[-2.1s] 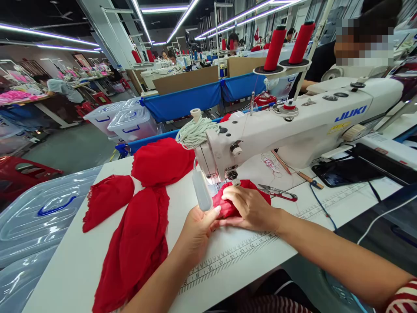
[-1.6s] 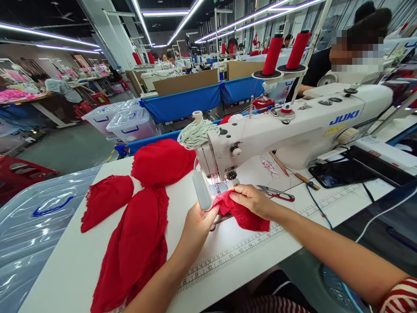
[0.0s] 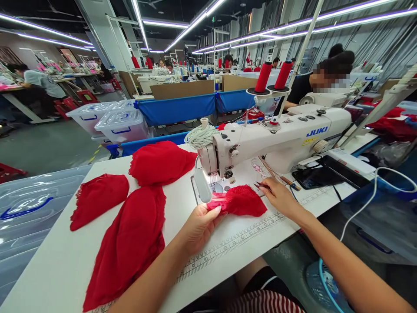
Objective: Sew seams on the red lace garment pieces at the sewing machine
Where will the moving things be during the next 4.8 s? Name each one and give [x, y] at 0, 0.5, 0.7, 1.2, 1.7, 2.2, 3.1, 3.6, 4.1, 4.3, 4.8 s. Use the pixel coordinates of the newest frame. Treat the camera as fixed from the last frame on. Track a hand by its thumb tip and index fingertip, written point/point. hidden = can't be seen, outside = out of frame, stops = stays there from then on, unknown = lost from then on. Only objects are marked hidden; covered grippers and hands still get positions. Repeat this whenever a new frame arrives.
red lace garment piece: [238, 202] [230, 202] [230, 205] [238, 204] [234, 200] [236, 199] [235, 199] [240, 207] [236, 221] [234, 214] [236, 231]
red and black thread snips: [262, 188] [237, 204] [249, 195] [292, 254] [239, 211] [240, 210] [237, 207] [263, 267] [243, 206] [251, 197] [246, 205]
left hand: [225, 205]/[230, 199] [219, 201]/[229, 200] [218, 199]/[226, 199] [218, 198]/[223, 196] [221, 201]/[230, 202] [219, 200]/[227, 199] [218, 199]/[229, 200] [221, 200]/[229, 205] [229, 212]/[234, 203] [230, 214]/[233, 205] [230, 219]/[215, 218]
right hand: [261, 189]/[261, 192] [229, 202]/[228, 206] [238, 195]/[241, 205] [287, 277]/[273, 271] [233, 206]/[227, 207] [241, 214]/[240, 209] [239, 209]/[237, 208] [241, 269]/[241, 277] [234, 207]/[228, 210] [240, 201]/[237, 208] [235, 209]/[230, 205]

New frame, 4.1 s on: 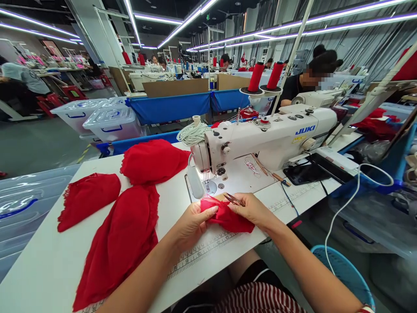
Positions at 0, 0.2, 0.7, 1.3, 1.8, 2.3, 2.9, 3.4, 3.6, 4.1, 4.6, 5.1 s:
red lace garment piece: [228, 216] [226, 209] [228, 225] [224, 219] [227, 221] [225, 221] [224, 223] [225, 220] [226, 221] [226, 222] [217, 227] [216, 239]
red and black thread snips: [234, 201] [241, 192] [237, 201] [233, 201] [234, 200] [232, 199] [232, 208] [244, 206] [241, 200] [236, 202] [238, 202] [262, 211]
left hand: [220, 207]/[227, 199] [221, 209]/[225, 201] [222, 214]/[207, 213] [205, 194]/[209, 202] [218, 197]/[222, 199] [219, 201]/[221, 199] [221, 204]/[220, 206] [216, 198]/[218, 201] [212, 194]/[215, 198] [207, 194]/[214, 198] [198, 202]/[197, 211] [179, 233]/[182, 229]
right hand: [226, 203]/[221, 206] [232, 197]/[230, 204] [226, 205]/[223, 200] [230, 199]/[225, 199] [225, 198]/[226, 204] [225, 197]/[227, 205] [226, 204]/[221, 204] [234, 201]/[234, 207] [230, 198]/[229, 199] [227, 199]/[228, 203] [232, 207]/[231, 202] [247, 218]/[248, 217]

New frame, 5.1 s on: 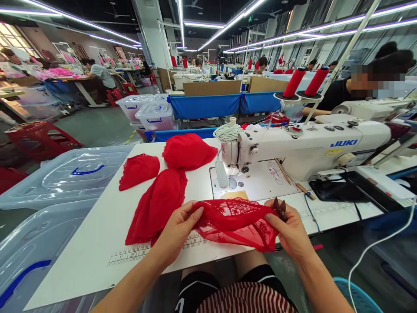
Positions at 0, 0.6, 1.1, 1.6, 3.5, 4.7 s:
red lace garment piece: [235, 223] [217, 234] [214, 234] [221, 233] hidden hidden
red lace garment piece: [156, 203] [156, 203] [156, 203] [156, 203] [156, 203] [175, 221]
red and black thread snips: [280, 210] [246, 257] [246, 220] [254, 206] [246, 200] [277, 191]
left hand: [206, 208]/[207, 207] [215, 218]/[219, 210] [201, 233]/[214, 217] [211, 205]/[217, 200] unknown
right hand: [265, 212]/[265, 212] [234, 254]/[226, 243] [254, 220]/[239, 207] [244, 200]/[234, 204] [245, 198]/[240, 197] [229, 217]/[218, 220]

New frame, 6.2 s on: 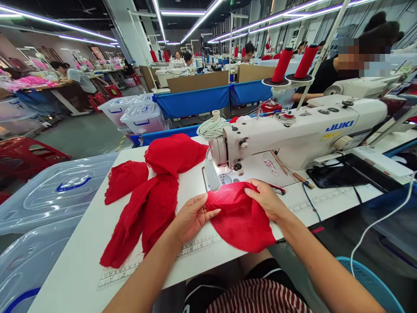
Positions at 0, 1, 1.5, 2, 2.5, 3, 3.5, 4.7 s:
red lace garment piece: [240, 217] [234, 220] [231, 222] [234, 242] [225, 243] [218, 242] [245, 250] [228, 256]
left hand: [209, 195]/[214, 196] [205, 194]/[211, 192] [208, 213]/[206, 213] [221, 230]/[217, 230] [227, 202]/[221, 201] [220, 201]/[212, 205] [223, 214]/[222, 196] [215, 257]/[220, 245]
right hand: [243, 189]/[242, 189] [243, 189]/[244, 181] [258, 188]/[254, 182] [257, 219]/[263, 217] [238, 202]/[237, 203] [237, 204]/[236, 197] [233, 204]/[230, 208] [233, 311]/[221, 244]

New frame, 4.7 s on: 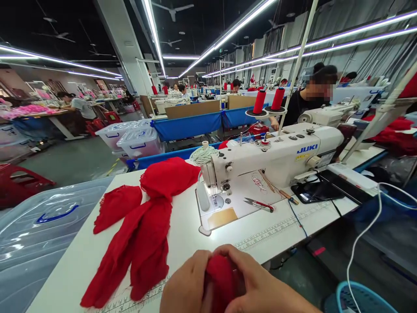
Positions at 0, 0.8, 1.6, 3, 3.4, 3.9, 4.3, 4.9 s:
red lace garment piece: [220, 280] [230, 249] [229, 236] [230, 241] [229, 240] [226, 237] [231, 242] [226, 244]
left hand: [207, 282]/[213, 269] [217, 236]/[209, 238] [212, 224]/[211, 222] [212, 219]/[210, 222] [210, 214]/[209, 225] [206, 209]/[209, 227] [215, 221]/[215, 224] [215, 221]/[218, 219]
right hand: outside/[211, 264] [227, 219]/[226, 220] [230, 199]/[230, 204] [221, 222]/[224, 226] [223, 221]/[230, 223] [219, 216]/[226, 218] [229, 217]/[229, 206] [218, 219]/[215, 220]

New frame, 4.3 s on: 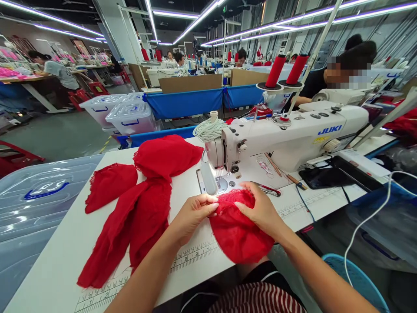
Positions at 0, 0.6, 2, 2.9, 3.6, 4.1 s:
red lace garment piece: [240, 227] [234, 230] [237, 230] [231, 233] stops
left hand: [222, 205]/[221, 208] [221, 205]/[225, 203] [224, 216]/[228, 217] [221, 204]/[212, 205] [221, 203]/[216, 209] [223, 204]/[221, 209]
right hand: [237, 201]/[236, 189] [224, 202]/[221, 203] [260, 219]/[259, 223] [227, 192]/[229, 199] [228, 194]/[228, 204] [230, 194]/[227, 199]

